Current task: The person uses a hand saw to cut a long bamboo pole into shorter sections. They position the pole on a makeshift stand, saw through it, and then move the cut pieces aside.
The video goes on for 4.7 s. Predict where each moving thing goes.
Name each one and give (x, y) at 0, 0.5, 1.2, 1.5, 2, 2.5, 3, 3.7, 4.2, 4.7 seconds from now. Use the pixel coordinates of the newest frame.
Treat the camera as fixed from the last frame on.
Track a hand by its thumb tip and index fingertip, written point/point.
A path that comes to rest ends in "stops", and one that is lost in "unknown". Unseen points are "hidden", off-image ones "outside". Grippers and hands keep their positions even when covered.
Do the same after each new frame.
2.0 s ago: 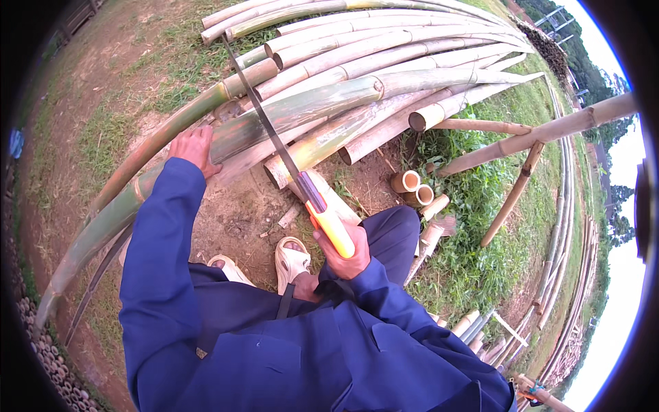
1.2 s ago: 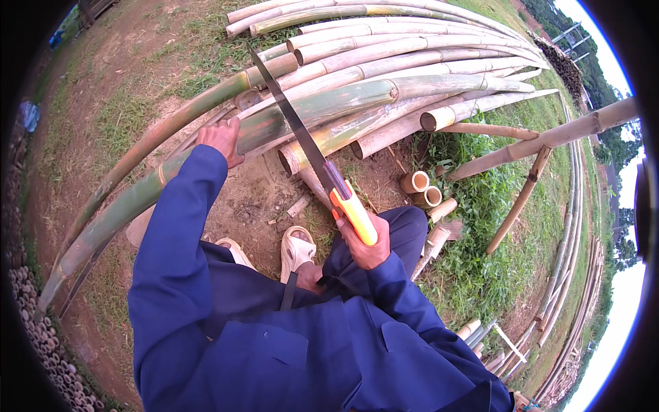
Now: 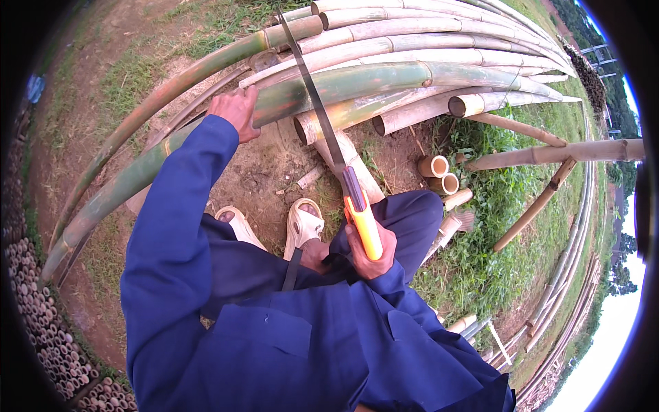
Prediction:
hand saw with orange-yellow handle: (342, 170) (349, 195) (329, 114) (348, 198) (350, 200) (328, 121) (347, 190) (332, 125) (331, 126) (323, 104)
right hand: (348, 227)/(350, 213) (353, 238)/(355, 222) (336, 177)/(337, 170) (358, 250)/(358, 238) (358, 250)/(359, 238) (334, 187)/(341, 172) (358, 250)/(361, 236) (339, 185)/(341, 178) (338, 192)/(343, 187) (334, 176)/(337, 172)

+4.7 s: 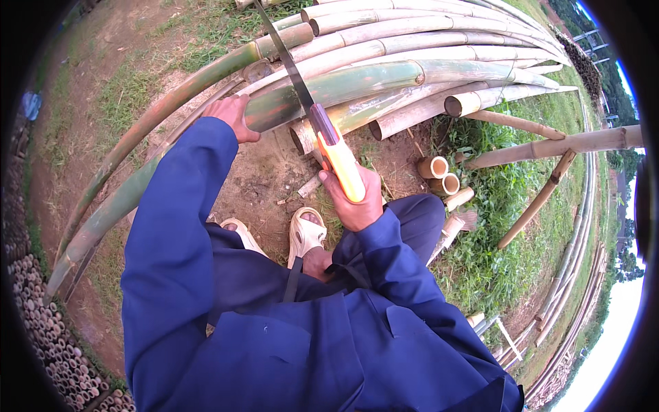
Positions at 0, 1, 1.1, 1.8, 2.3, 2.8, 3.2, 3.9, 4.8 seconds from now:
hand saw with orange-yellow handle: (313, 113) (324, 137) (311, 118) (351, 212) (345, 203) (308, 106) (306, 104) (322, 141) (321, 137)
right hand: (329, 185)/(331, 181) (335, 204)/(338, 202) (325, 191)/(329, 188) (361, 270)/(363, 255) (355, 257)/(356, 247) (319, 162)/(321, 157) (319, 158)/(321, 156) (336, 211)/(340, 201) (338, 203)/(340, 197)

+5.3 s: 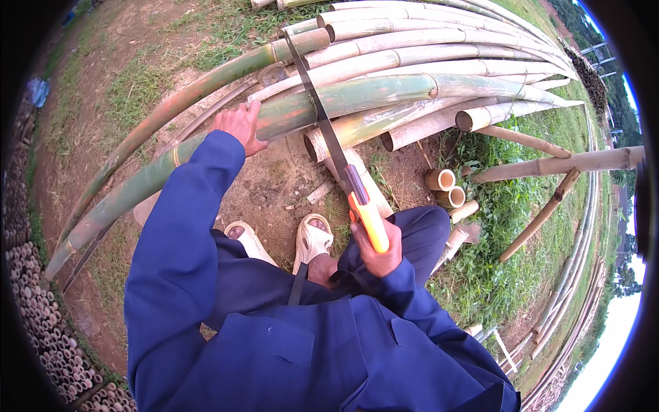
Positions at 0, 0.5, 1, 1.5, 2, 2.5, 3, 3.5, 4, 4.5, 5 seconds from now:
hand saw with orange-yellow handle: (343, 170) (352, 189) (357, 205) (359, 211) (362, 210) (358, 194) (351, 197) (338, 164) (343, 173) (351, 175) (356, 177)
long green bamboo pole: (332, 102) (331, 102) (329, 102) (327, 102) (329, 103) (331, 102) (327, 106) (331, 114) (335, 125) (344, 116) (342, 121)
left hand: (263, 143)/(253, 107) (262, 144)/(252, 108) (259, 144)/(250, 108) (259, 145)/(250, 108) (262, 146)/(252, 110) (267, 144)/(258, 106) (254, 154)/(254, 111) (254, 164)/(254, 117) (246, 188)/(236, 155) (246, 176)/(233, 148) (244, 181)/(232, 152)
right hand: (353, 232)/(356, 225) (366, 255)/(370, 239) (369, 265)/(373, 251) (371, 271)/(374, 254) (376, 272)/(378, 253) (374, 255)/(374, 242) (367, 256)/(369, 241) (352, 223)/(355, 212) (358, 239)/(360, 228) (361, 242)/(364, 229) (372, 243)/(376, 229)

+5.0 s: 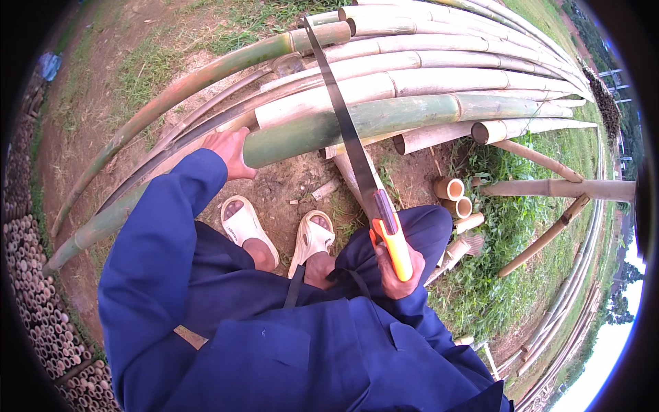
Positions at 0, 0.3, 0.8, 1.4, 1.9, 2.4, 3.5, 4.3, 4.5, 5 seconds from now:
hand saw with orange-yellow handle: (366, 180) (366, 181) (370, 216) (375, 217) (367, 202) (377, 220) (370, 198) (369, 173) (361, 169) (370, 188)
long green bamboo pole: (356, 121) (351, 114) (348, 109) (348, 102) (346, 105) (350, 112) (351, 86) (352, 92) (348, 92) (353, 95)
left hand: (250, 173)/(241, 142) (244, 168)/(238, 130) (245, 161)/(240, 131) (246, 157)/(241, 126) (242, 158)/(240, 122) (243, 158)/(241, 121) (238, 134)/(231, 99) (244, 136)/(240, 104) (241, 134)/(238, 98) (243, 134)/(240, 97)
right hand: (375, 250)/(380, 236) (376, 257)/(381, 241) (377, 282)/(382, 269) (390, 293)/(394, 280) (376, 270)/(379, 257) (386, 278)/(391, 266) (379, 276)/(384, 265) (377, 244)/(381, 231) (365, 235)/(371, 212) (372, 250)/(375, 227)

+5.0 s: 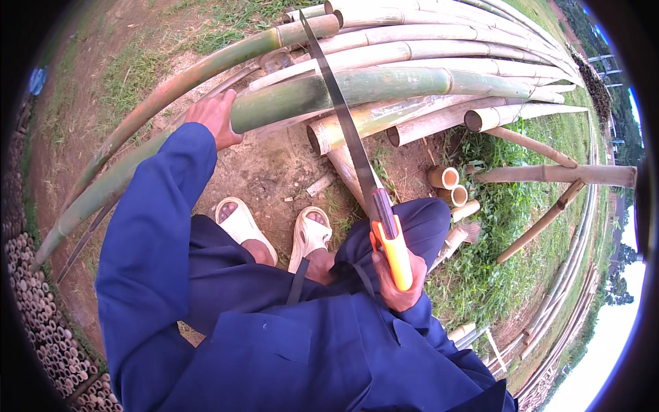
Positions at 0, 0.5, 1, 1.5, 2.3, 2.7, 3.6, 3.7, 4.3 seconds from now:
hand saw with orange-yellow handle: (368, 183) (370, 196) (369, 203) (371, 204) (351, 134) (370, 202) (339, 101) (351, 143) (354, 162)
long green bamboo pole: (345, 89) (342, 87) (339, 89) (338, 85) (343, 84) (335, 86) (341, 78) stops
right hand: (373, 246)/(375, 223) (378, 257)/(380, 238) (376, 270)/(383, 249) (378, 270)/(382, 252) (362, 200)/(363, 191) (383, 268)/(387, 251) (348, 169)/(350, 163) (362, 216)/(365, 204) (367, 232)/(371, 217)

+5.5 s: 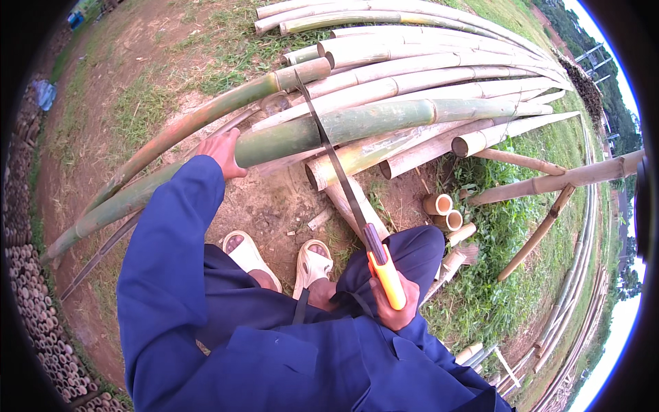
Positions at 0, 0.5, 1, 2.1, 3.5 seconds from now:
hand saw with orange-yellow handle: (357, 214) (355, 212) (352, 205) (449, 188) (459, 275)
long green bamboo pole: (333, 128) (333, 130) (339, 138) (373, 133) (423, 119)
shorter green bamboo section: hidden hidden hidden (171, 148) (245, 118)
left hand: (242, 170)/(234, 139) (243, 171)/(233, 136) (241, 170)/(234, 134) (280, 110)/(274, 88) (368, 147)/(365, 106)
right hand: (369, 272)/(373, 260) (365, 272)/(369, 260) (359, 266)/(362, 258) (437, 272)/(437, 269) (430, 316)/(435, 315)

